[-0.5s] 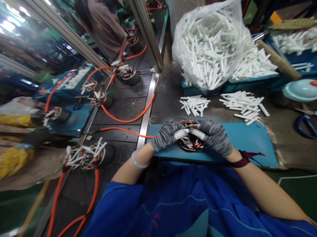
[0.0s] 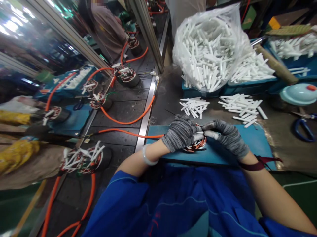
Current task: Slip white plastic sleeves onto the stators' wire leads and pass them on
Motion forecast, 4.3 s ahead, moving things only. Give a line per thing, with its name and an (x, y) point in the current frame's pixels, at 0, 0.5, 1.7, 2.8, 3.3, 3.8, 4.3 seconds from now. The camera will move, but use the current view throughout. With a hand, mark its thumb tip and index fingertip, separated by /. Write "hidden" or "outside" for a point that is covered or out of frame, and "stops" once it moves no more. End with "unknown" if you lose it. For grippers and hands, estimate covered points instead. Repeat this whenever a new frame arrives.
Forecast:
copper-wound stator with orange cable: (193, 138) (187, 132) (186, 136) stops
left hand: (202, 137)/(199, 128) (187, 146)/(182, 125) (185, 142)/(187, 133) (184, 143)/(189, 136) (186, 144)/(191, 135) (192, 151)/(190, 134) (190, 149)/(188, 134)
right hand: (206, 133)/(205, 129) (202, 135)/(201, 132) (206, 123)/(199, 122) (209, 133)/(204, 130) (202, 126)/(207, 133) (202, 118)/(197, 119) (227, 125)/(230, 121)

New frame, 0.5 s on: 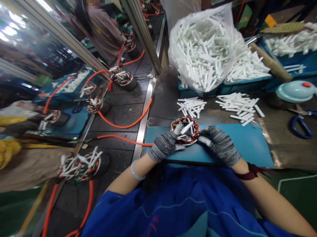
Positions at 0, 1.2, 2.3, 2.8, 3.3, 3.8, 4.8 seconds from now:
white plastic sleeve: hidden hidden hidden hidden hidden (216, 122) (202, 143)
left hand: (185, 147)/(179, 125) (183, 142)/(185, 133) (182, 143)/(186, 136) (184, 144)/(188, 135) (190, 151)/(188, 134) (188, 149)/(185, 134) (188, 146)/(186, 136)
right hand: (199, 135)/(198, 132) (203, 123)/(197, 121) (206, 133)/(201, 130) (199, 126)/(204, 133) (199, 118)/(194, 118) (224, 124)/(227, 120) (196, 142)/(201, 154)

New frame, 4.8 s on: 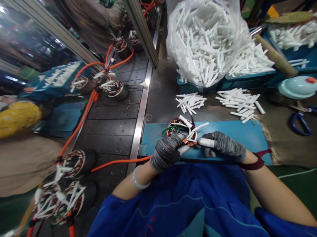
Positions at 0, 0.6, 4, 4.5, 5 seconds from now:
copper-wound stator with orange cable: (182, 133) (185, 131) (79, 165) stops
copper-wound stator with orange cable: (116, 90) (116, 90) (184, 149) (185, 145) (186, 145)
left hand: (187, 144)/(185, 134) (186, 141)/(186, 135) (190, 159)/(190, 142) (194, 142)/(194, 139) (188, 139)/(189, 132)
right hand: (196, 141)/(201, 152) (199, 143)/(199, 139) (201, 137)/(196, 131) (202, 141)/(192, 133) (192, 139)/(191, 135)

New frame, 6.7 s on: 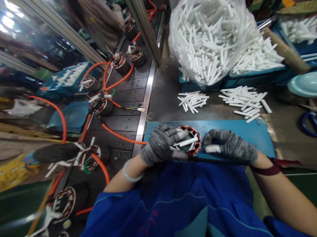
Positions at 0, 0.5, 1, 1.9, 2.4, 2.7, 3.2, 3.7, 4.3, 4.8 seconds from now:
copper-wound stator with orange cable: (188, 141) (180, 129) (176, 122) (179, 123) (181, 121) (179, 122) (177, 126) stops
white plastic sleeve: hidden (193, 109) (211, 128) (201, 132) (198, 131) (197, 131) (200, 123) stops
white plastic sleeve: hidden hidden hidden hidden hidden hidden (199, 109) (214, 122) (201, 138) (196, 138)
left hand: (188, 157)/(190, 137) (192, 142)/(179, 130) (178, 143)/(181, 136) (176, 140)/(185, 132) (180, 140)/(186, 132) (181, 141)/(185, 133) (185, 141)/(190, 133) stops
right hand: (202, 148)/(202, 144) (196, 117)/(194, 115) (219, 129)/(216, 126) (195, 133)/(194, 133) (195, 127)/(205, 144) (200, 130)/(200, 130) (199, 115)/(193, 113) (216, 128)/(217, 121) (198, 139)/(195, 136) (196, 140)/(193, 140)

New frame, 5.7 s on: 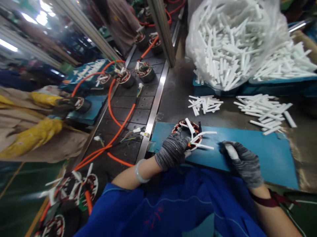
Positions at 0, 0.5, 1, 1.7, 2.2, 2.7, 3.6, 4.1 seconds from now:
copper-wound stator with orange cable: (187, 136) (127, 147) hidden hidden hidden (81, 186) stops
copper-wound stator with orange cable: (145, 72) (145, 72) (145, 72) (143, 81) (158, 102) (192, 148) (196, 144) (194, 144)
left hand: (190, 151)/(187, 143) (131, 156)/(122, 149) (133, 107)/(126, 95) (154, 87)/(150, 80) unknown

